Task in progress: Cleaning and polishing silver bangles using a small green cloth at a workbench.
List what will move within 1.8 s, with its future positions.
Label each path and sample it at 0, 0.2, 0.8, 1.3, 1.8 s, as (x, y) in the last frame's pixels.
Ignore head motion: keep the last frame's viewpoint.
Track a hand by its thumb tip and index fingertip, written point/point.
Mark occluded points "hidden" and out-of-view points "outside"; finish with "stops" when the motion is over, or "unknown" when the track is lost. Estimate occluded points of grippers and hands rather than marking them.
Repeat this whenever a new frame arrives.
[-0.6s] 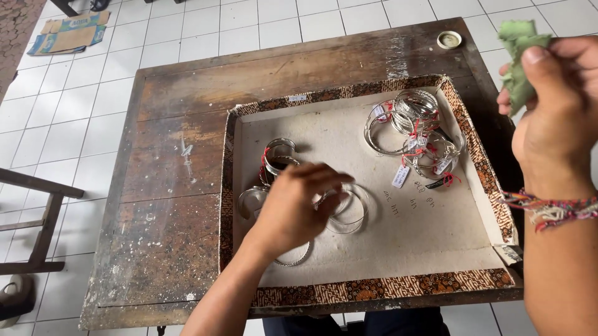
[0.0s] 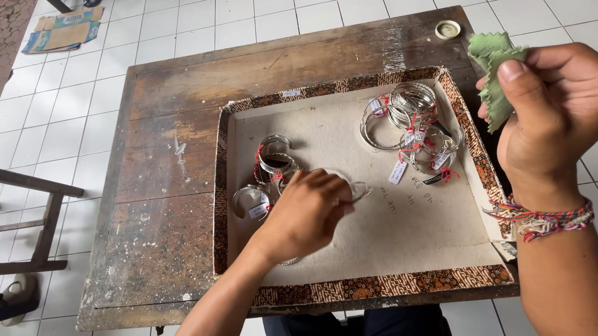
small green polishing cloth: (494, 77) (488, 78) (364, 223) (337, 240) (350, 176)
thin silver bangle with tag: (353, 195) (333, 172) (331, 151) (320, 141) (341, 167)
left hand: (352, 207)/(346, 208) (337, 181)/(334, 188) (307, 163)/(306, 168) (303, 156)/(305, 162) (334, 180)/(332, 180)
right hand: (510, 65)/(521, 65) (501, 67)/(509, 68) (371, 223)/(366, 218) (337, 232)/(333, 234) (361, 170)/(357, 168)

